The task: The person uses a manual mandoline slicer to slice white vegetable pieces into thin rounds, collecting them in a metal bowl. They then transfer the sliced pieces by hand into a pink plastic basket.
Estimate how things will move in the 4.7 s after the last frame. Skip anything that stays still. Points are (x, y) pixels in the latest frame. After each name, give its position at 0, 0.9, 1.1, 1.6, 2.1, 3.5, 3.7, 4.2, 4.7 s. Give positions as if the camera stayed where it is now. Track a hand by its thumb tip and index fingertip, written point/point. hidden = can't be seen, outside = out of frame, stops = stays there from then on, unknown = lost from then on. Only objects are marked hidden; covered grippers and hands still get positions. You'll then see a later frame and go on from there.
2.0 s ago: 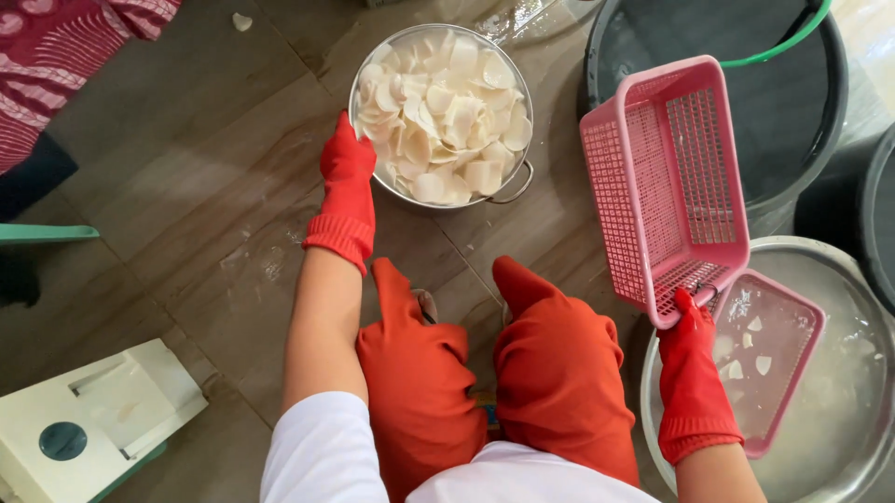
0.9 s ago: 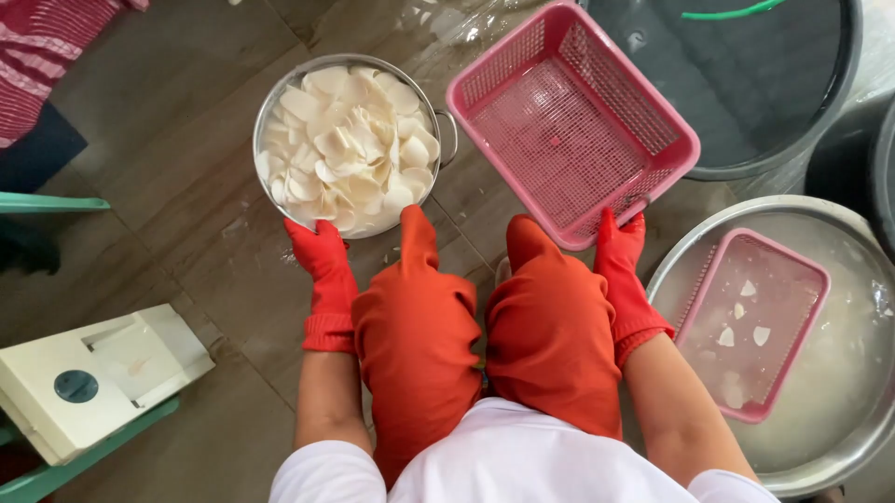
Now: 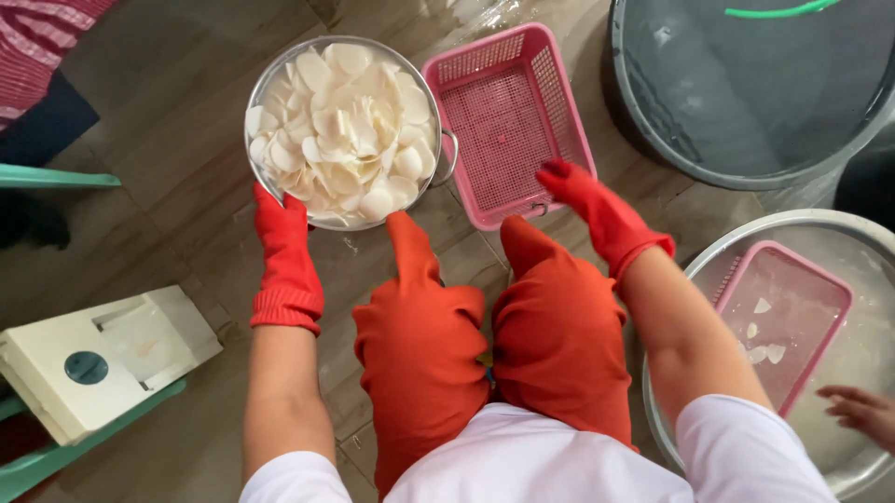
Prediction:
metal bowl with handles: (343, 133) (307, 151) stops
left hand: (297, 192)/(268, 175) (363, 164)/(321, 139) (353, 159)/(334, 143) (312, 186)/(272, 155) (352, 161)/(316, 170) (341, 151)/(325, 153) (310, 111)/(304, 105) (329, 165)/(306, 179) (347, 175)/(350, 186)
right hand: (532, 171)/(545, 160) (372, 123)/(379, 124) (376, 162)/(369, 124) (363, 161)/(357, 99) (359, 146)/(372, 127) (337, 155)/(340, 127) (345, 104)/(331, 94) (381, 225)/(385, 138) (362, 202)/(359, 160)

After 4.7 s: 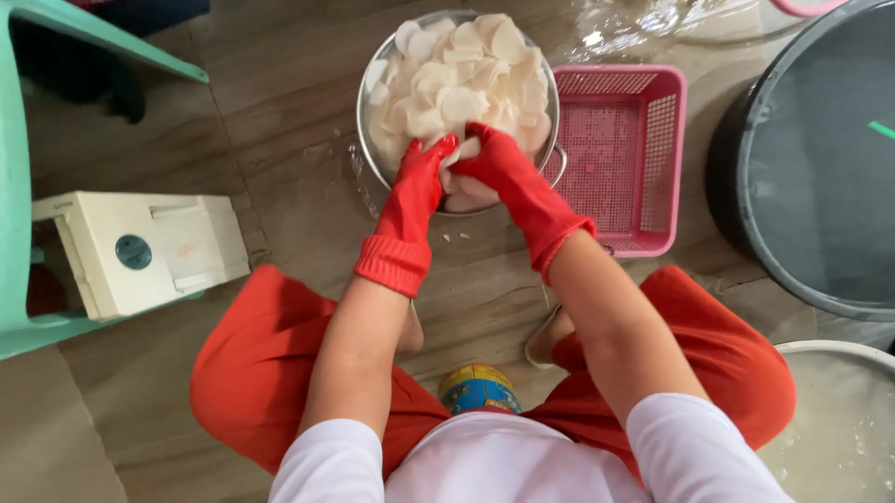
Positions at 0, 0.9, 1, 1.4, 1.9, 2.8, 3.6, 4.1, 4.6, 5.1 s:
handful of white vegetable slices: hidden hidden (456, 133) (451, 100) (522, 43) (618, 145) stops
left hand: (462, 131)/(451, 143) (445, 132)/(416, 118) (448, 123)/(435, 117) (453, 93)/(449, 83) (537, 50)/(521, 33) (503, 159)/(466, 115) (465, 115)/(463, 96) (450, 134)/(435, 99) (482, 115)/(442, 118) (456, 132)/(449, 87)
right hand: (449, 163)/(461, 123) (470, 192)/(482, 104) (471, 175)/(478, 104) (479, 87)/(465, 90) (544, 65)/(541, 48) (568, 144)/(586, 92) (480, 121)/(485, 87) (524, 113)/(517, 96) (469, 152)/(493, 112) (510, 120)/(495, 92)

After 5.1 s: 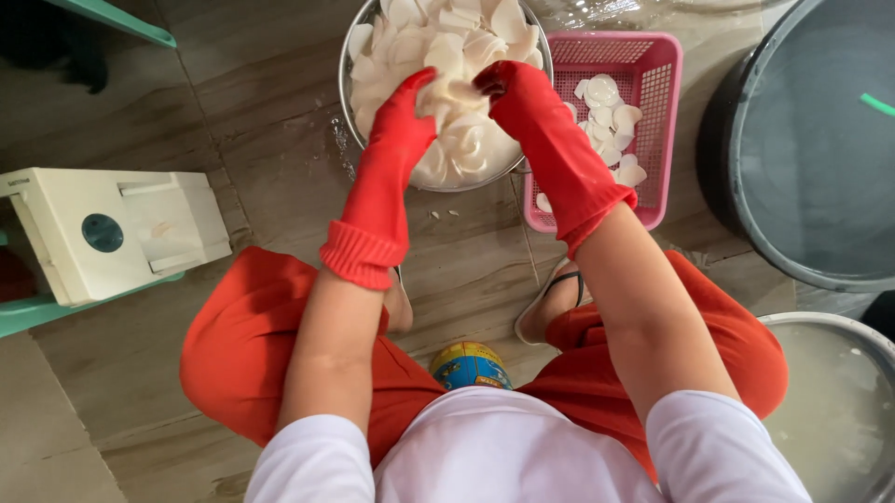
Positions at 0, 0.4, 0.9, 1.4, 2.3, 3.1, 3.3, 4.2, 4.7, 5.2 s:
handful of white vegetable slices: hidden (457, 127) (451, 114) (470, 80) (608, 131) (608, 131) (608, 131) hidden hidden hidden
left hand: (437, 124)/(428, 75) (429, 113)/(410, 107) (450, 85)/(432, 97) (446, 51)/(449, 58) (469, 89)/(443, 56) (446, 100)/(407, 92) (452, 98)/(431, 80) (441, 125)/(422, 123) (440, 106)/(429, 93) (431, 104)/(430, 48)
right hand: (494, 112)/(478, 80) (460, 172)/(493, 94) (453, 156)/(474, 88) (475, 125)/(491, 45) (603, 109)/(610, 71) (460, 122)/(493, 82) (462, 109)/(478, 73) (483, 149)/(500, 93) (473, 123)/(478, 83) (514, 85)/(495, 64)

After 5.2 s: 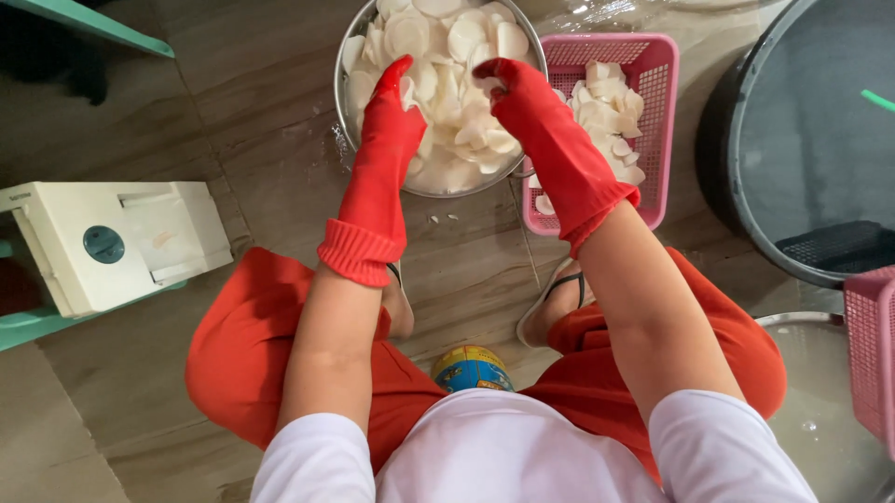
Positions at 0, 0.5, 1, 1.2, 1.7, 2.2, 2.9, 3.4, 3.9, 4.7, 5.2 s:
handful of white vegetable slices: hidden (444, 119) (442, 91) (446, 83) (610, 80) (591, 142) (591, 142) hidden hidden hidden hidden
left hand: (413, 120)/(410, 64) (434, 116)/(401, 99) (429, 80)/(429, 72) (435, 61)/(435, 59) (594, 75)/(590, 65) (466, 89)/(440, 59) (449, 98)/(412, 114) (417, 111)/(419, 50) (436, 123)/(412, 113) (403, 93)/(412, 68) (426, 116)/(406, 118)
right hand: (496, 99)/(477, 78) (457, 161)/(473, 86) (453, 133)/(463, 75) (458, 116)/(470, 58) (608, 135)/(624, 84) (597, 106)/(605, 63) (433, 128)/(454, 101) (480, 78)/(470, 68) (454, 169)/(469, 127) (490, 110)/(472, 85) (463, 165)/(471, 100)

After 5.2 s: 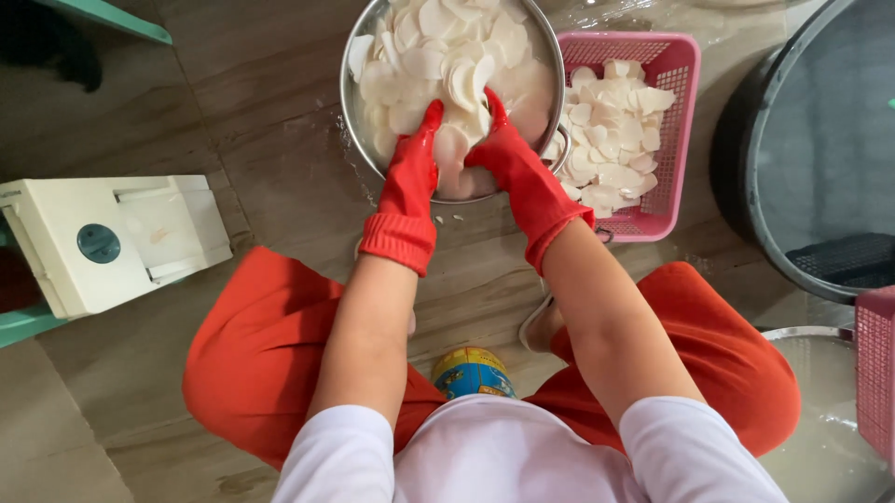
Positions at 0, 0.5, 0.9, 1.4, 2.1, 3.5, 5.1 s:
handful of white vegetable slices: (459, 126) (454, 78) (511, 64) (631, 119) (631, 119) hidden hidden
left hand: (434, 108)/(414, 109) (436, 66)/(440, 59) (503, 50)/(500, 40) (632, 83)/(622, 60) (460, 111)/(454, 50) (447, 99)/(414, 106) (478, 85)/(444, 94)
right hand: (472, 159)/(482, 89) (450, 123)/(453, 48) (505, 121)/(528, 27) (661, 118)/(674, 79) (504, 129)/(487, 55) (480, 120)/(528, 77) (520, 99)/(481, 101)

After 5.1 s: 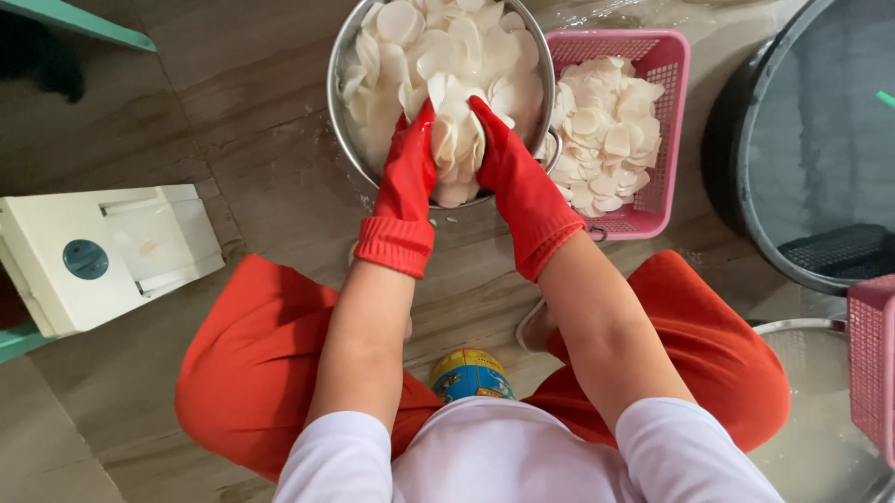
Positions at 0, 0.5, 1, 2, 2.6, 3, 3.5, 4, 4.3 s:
handful of white vegetable slices: (453, 134) (458, 95) (626, 96) (610, 135) (610, 135) hidden hidden hidden hidden
left hand: (454, 97)/(423, 104) (437, 72)/(433, 62) (623, 66)/(607, 50) (443, 99)/(396, 108) (427, 119)/(418, 92) (400, 110)/(405, 66) (432, 130)/(413, 102) (442, 129)/(455, 76) (425, 111)/(418, 67)
right hand: (500, 108)/(461, 110) (485, 72)/(453, 85) (671, 79)/(632, 75) (473, 102)/(501, 102) (475, 102)/(477, 82) (503, 107)/(492, 83) (454, 136)/(466, 115) (498, 64)/(502, 65) (469, 133)/(498, 79)

